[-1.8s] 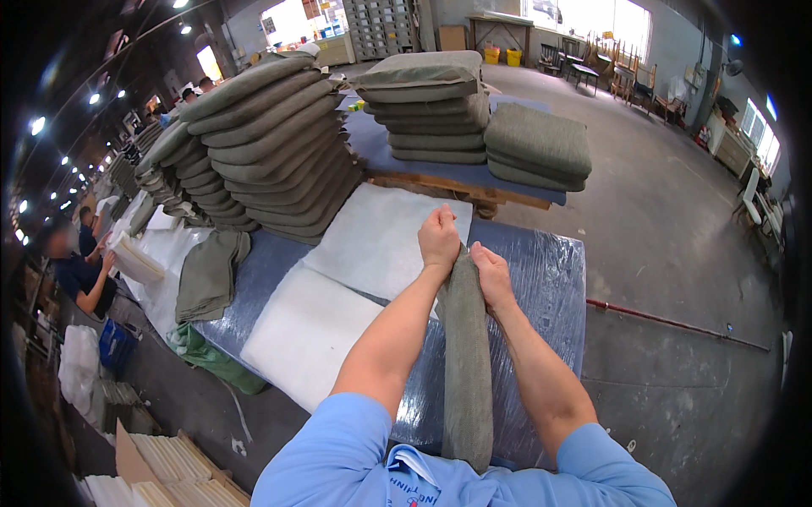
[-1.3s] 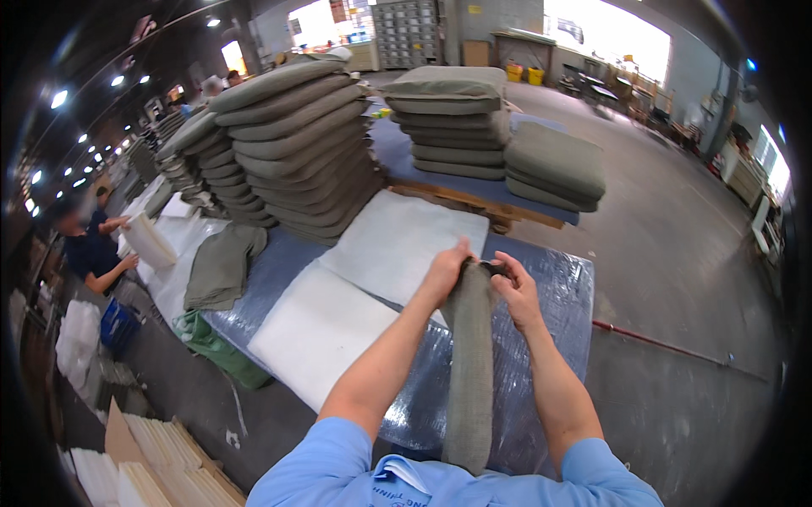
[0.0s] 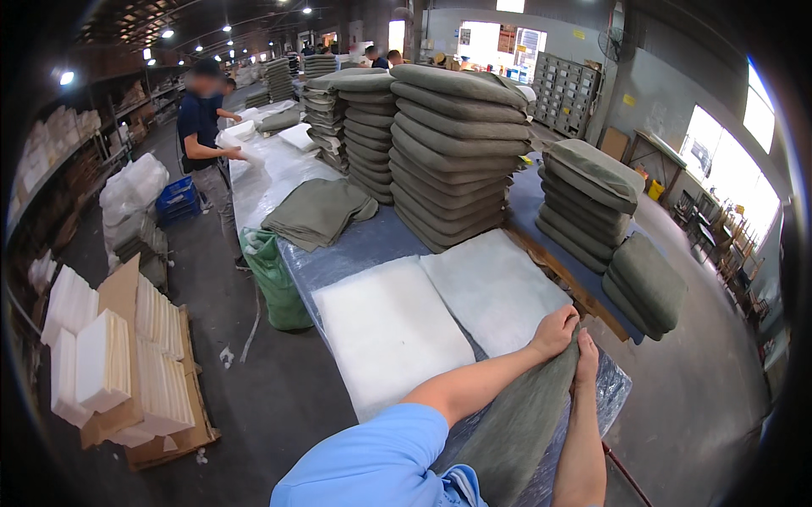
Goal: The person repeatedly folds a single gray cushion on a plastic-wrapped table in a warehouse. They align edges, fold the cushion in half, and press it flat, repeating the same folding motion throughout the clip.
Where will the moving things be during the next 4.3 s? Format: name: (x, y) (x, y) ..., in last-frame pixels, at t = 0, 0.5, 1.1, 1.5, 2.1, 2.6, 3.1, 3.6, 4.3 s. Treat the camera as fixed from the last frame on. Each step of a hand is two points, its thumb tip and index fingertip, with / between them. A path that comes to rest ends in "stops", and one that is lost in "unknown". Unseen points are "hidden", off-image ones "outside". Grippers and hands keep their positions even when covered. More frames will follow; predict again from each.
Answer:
gray-green fabric cushion: (518, 425) (527, 420) (517, 441) (471, 471) (460, 492) (444, 496) (433, 498) outside (428, 506)
left hand: (577, 315)/(575, 314) (516, 391)/(508, 371) (455, 443)/(452, 456) (387, 443)/(400, 442) (408, 448)/(416, 447) (384, 451)/(393, 443) (385, 455)/(387, 440) (466, 456)/(469, 447) (473, 443)/(460, 443)
right hand: (584, 326)/(573, 329) (602, 355)/(598, 349) (541, 468)/(570, 438) outside/(553, 498) outside (515, 485)/(533, 470) (483, 457)/(490, 454) (483, 460)/(488, 459) (477, 453)/(481, 458)

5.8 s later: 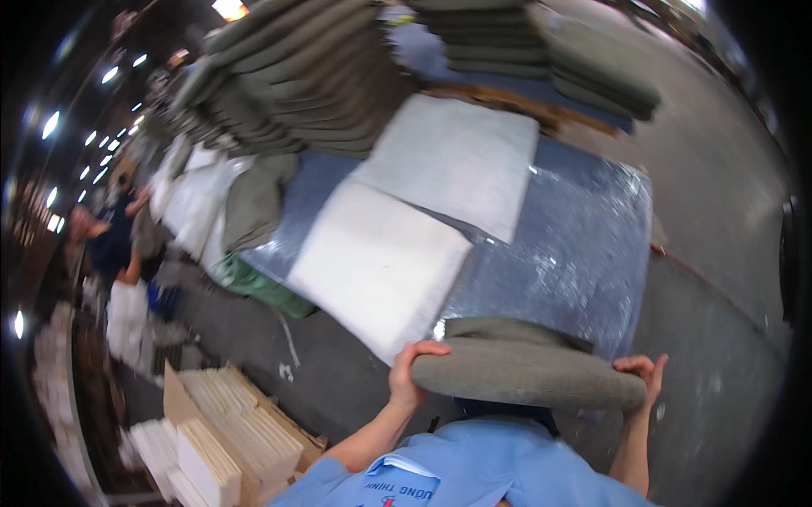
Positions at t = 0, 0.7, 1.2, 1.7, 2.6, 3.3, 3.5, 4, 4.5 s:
gray-green fabric cushion: (523, 368) (521, 364) (524, 366) (537, 367) (525, 375) (513, 374) (513, 373) (509, 375) (506, 376)
left hand: (406, 343)/(442, 353) (415, 336)/(451, 342) (415, 340)/(450, 344) (416, 349)/(446, 346) (416, 350)/(449, 352) (412, 355)/(447, 354) stops
right hand: (668, 352)/(630, 368) (652, 336)/(622, 346) (654, 339)/(622, 346) (658, 344)/(626, 341) (665, 359)/(632, 355) (661, 364)/(633, 359) (660, 366)/(632, 361) stops

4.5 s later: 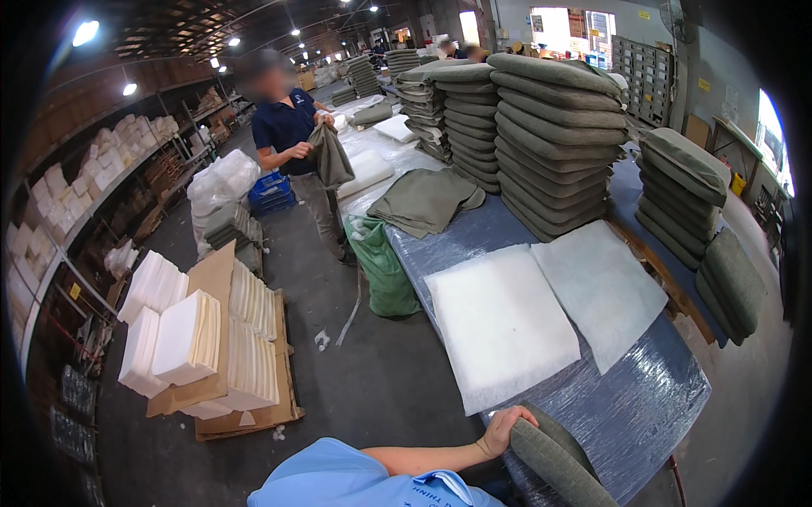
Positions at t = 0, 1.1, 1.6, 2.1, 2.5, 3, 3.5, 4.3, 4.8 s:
gray-green fabric cushion: (558, 463) (557, 468) (556, 466) (561, 469) (574, 468) (553, 467) (560, 468) (561, 466) (566, 465)
left hand: (516, 406)/(533, 422) (512, 411)/(529, 424) (512, 410)/(529, 424) (515, 406)/(531, 420) (523, 394)/(540, 412) (504, 404)/(524, 417) (480, 438)/(486, 430) (400, 474)/(398, 475) (404, 480)/(400, 481)
right hand: outside outside outside outside/(631, 506) (644, 501)/(638, 496) outside/(586, 474) outside/(593, 479) outside/(599, 475) outside/(599, 475)

